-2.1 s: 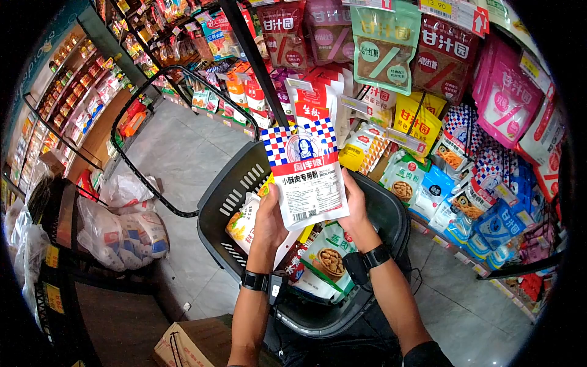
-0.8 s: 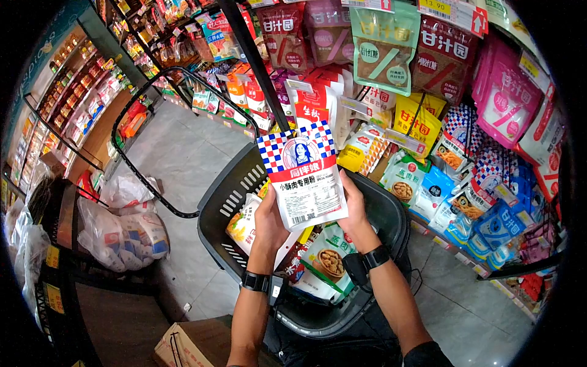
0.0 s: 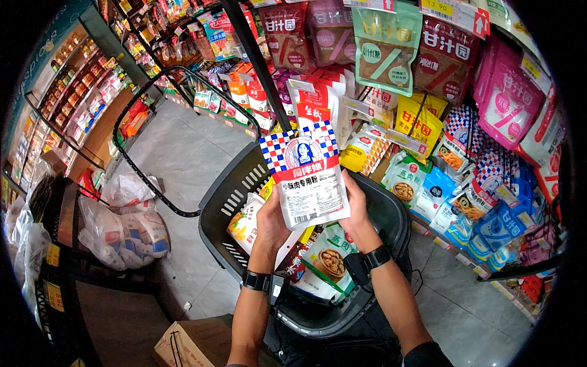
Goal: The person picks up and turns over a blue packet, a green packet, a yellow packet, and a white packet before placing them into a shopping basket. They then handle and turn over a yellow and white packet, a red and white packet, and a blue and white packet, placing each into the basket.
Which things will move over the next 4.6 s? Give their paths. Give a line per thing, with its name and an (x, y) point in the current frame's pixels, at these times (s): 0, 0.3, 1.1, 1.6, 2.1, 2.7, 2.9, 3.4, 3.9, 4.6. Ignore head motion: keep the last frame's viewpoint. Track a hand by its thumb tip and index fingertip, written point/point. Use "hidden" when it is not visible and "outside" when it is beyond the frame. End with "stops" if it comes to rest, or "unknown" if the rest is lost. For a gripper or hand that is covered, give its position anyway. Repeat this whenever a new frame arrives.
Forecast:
small blue-checkered white flour packet: (305, 176) (306, 176) (305, 176) (305, 176) (306, 176) (306, 177) (306, 177) (305, 178) (312, 185) (330, 184)

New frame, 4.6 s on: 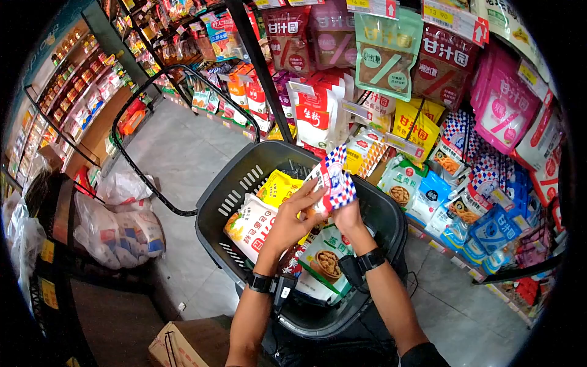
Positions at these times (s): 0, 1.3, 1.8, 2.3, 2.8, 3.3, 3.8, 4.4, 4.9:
small blue-checkered white flour packet: (328, 185) (339, 236) (337, 233) (351, 238) stops
large blue-checkered white flour packet: (477, 194) (477, 194) (477, 194) (477, 194) (477, 194) (478, 194) (475, 200) (460, 227) (478, 202)
left hand: (325, 213)/(325, 188) (342, 225)/(337, 224) (325, 239)/(323, 242) (330, 240)/(321, 238) (335, 243)/(324, 238) (329, 236)/(318, 237) (331, 230)/(323, 234) (332, 228)/(327, 230) (340, 222)/(336, 225)
right hand: (345, 177)/(327, 168) (356, 212)/(344, 198) (371, 208)/(366, 194) (406, 225)/(403, 222) (445, 242)/(443, 238) (475, 203)/(492, 194) (472, 209)/(473, 207) (457, 233)/(461, 223) (465, 215)/(475, 191)

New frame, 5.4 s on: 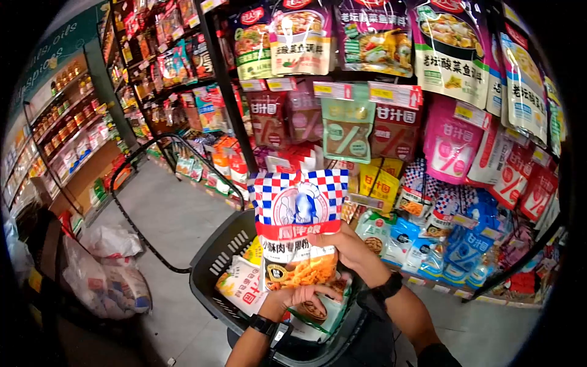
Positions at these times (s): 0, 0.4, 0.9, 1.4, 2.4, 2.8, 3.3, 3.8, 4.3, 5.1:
large blue-checkered white flour packet: (298, 231) (262, 230) (296, 219) (292, 228) (298, 239) (298, 240) stops
left hand: (303, 261)/(334, 273) (255, 241)/(268, 233) (262, 244)/(249, 234) (267, 240)/(272, 241) (274, 247)/(280, 254) (273, 245)/(279, 255) (271, 245)/(279, 252) (268, 246)/(278, 248) (268, 246)/(277, 247) (266, 245)/(274, 243)
right hand: (310, 234)/(304, 217) (289, 230)/(283, 211) (302, 236)/(298, 222) (305, 235)/(299, 226) (316, 240)/(308, 231) (313, 240)/(306, 232) (311, 240)/(303, 233) stops

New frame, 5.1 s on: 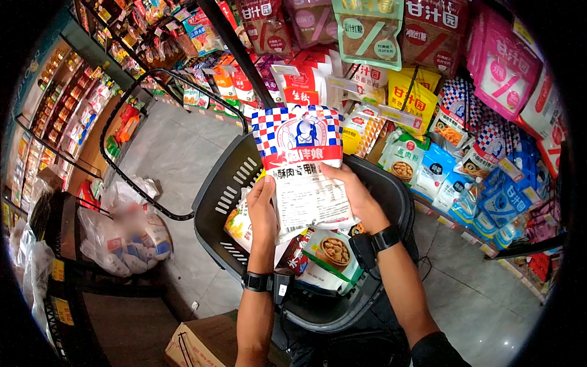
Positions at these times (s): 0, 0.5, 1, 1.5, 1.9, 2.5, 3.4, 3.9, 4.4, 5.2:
large blue-checkered white flour packet: (304, 166) (304, 166) (306, 167) (305, 166) (304, 166) (323, 180) (327, 231) (337, 234) stops
left hand: (268, 175)/(279, 171) (265, 177)/(278, 173) (265, 180)/(278, 172) (279, 184)/(283, 168) (310, 194)/(300, 175) (311, 195)/(310, 179) (301, 191)/(304, 191) (325, 254)/(329, 226) (314, 239)/(310, 223) (331, 243)/(330, 209)
right hand: (323, 163)/(311, 158) (327, 166)/(316, 156) (329, 170)/(319, 156) (328, 169)/(318, 157) (324, 169)/(318, 157) (398, 130)/(394, 112) (362, 236)/(341, 227) (351, 255)/(341, 247) (352, 235)/(330, 204) (348, 253)/(330, 223)

